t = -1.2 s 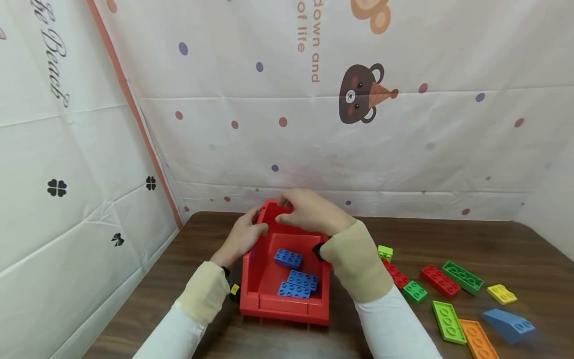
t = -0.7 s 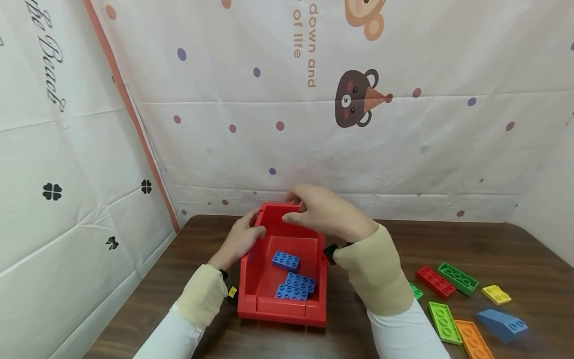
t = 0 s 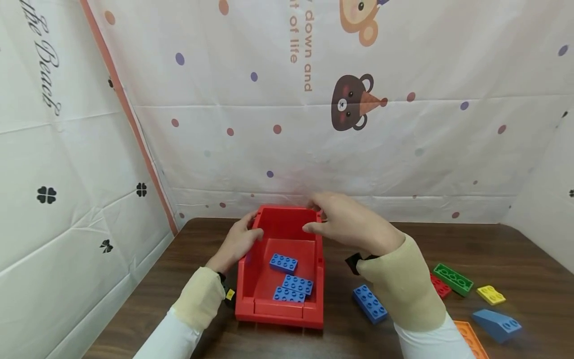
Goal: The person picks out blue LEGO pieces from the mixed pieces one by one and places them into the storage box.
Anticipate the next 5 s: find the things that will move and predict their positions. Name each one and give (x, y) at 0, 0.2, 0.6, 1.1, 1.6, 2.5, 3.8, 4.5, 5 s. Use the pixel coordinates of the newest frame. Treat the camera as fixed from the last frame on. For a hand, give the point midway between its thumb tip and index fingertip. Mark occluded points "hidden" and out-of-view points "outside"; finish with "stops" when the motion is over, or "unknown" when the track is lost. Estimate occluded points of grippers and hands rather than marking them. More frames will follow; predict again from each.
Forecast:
blue 2x4 brick: (370, 303) (370, 303) (370, 303) (370, 303) (370, 303) (370, 306) (359, 281) (353, 263) (339, 249)
right hand: (307, 224) (315, 228) (336, 246) (351, 269) (358, 290) (358, 301) (355, 288) (348, 273) (335, 258)

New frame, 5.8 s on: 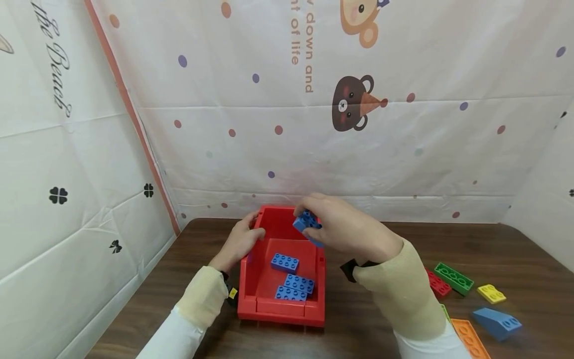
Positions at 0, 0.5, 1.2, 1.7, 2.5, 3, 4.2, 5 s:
blue 2x4 brick: (309, 227) (300, 226) (294, 233) (295, 242) (291, 251) (291, 257) hidden hidden
right hand: (302, 230) (292, 227) (287, 237) (289, 248) (287, 260) (289, 264) (291, 272) (293, 267)

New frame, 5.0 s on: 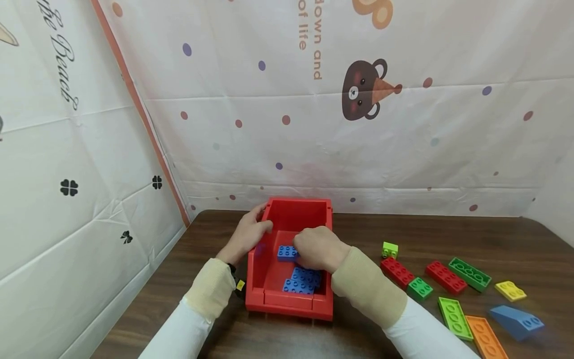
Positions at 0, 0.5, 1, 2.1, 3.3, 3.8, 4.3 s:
right hand: (301, 261) (307, 262) (310, 262) (310, 259) (326, 227) (362, 226) (398, 236)

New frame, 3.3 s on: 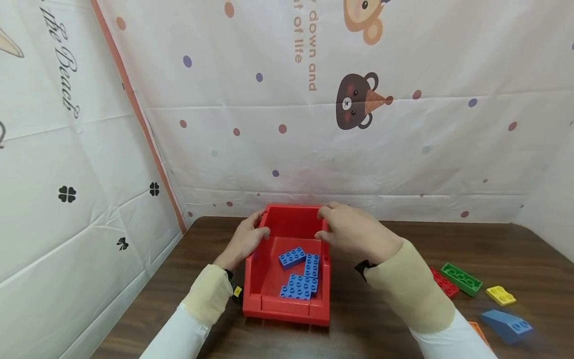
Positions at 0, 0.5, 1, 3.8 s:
right hand: (321, 232) (355, 230) (390, 241) unknown

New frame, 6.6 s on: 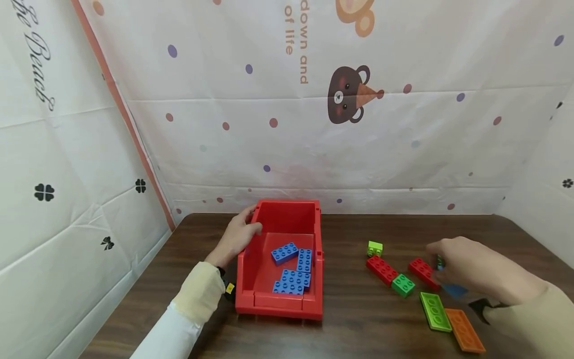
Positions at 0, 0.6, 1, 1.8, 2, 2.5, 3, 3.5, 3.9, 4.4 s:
blue curved slope brick: (451, 283) (408, 264) (379, 251) (339, 243) (330, 242) (316, 240) (312, 234) (305, 231) (301, 228) (298, 223)
right hand: (438, 277) (397, 260) (366, 251) (327, 245) (320, 243) (306, 242) (301, 235) (296, 231) (293, 227) (290, 226)

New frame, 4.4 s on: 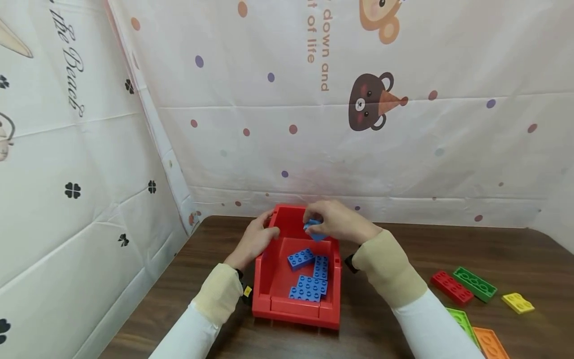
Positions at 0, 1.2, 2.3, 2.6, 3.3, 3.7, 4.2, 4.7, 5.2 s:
blue curved slope brick: (315, 229) (309, 238) (318, 251) (318, 253) (318, 255) (317, 254) (317, 253) stops
right hand: (307, 232) (303, 241) (308, 248) (310, 251) (312, 255) (312, 251) (313, 250) (307, 249) (300, 240)

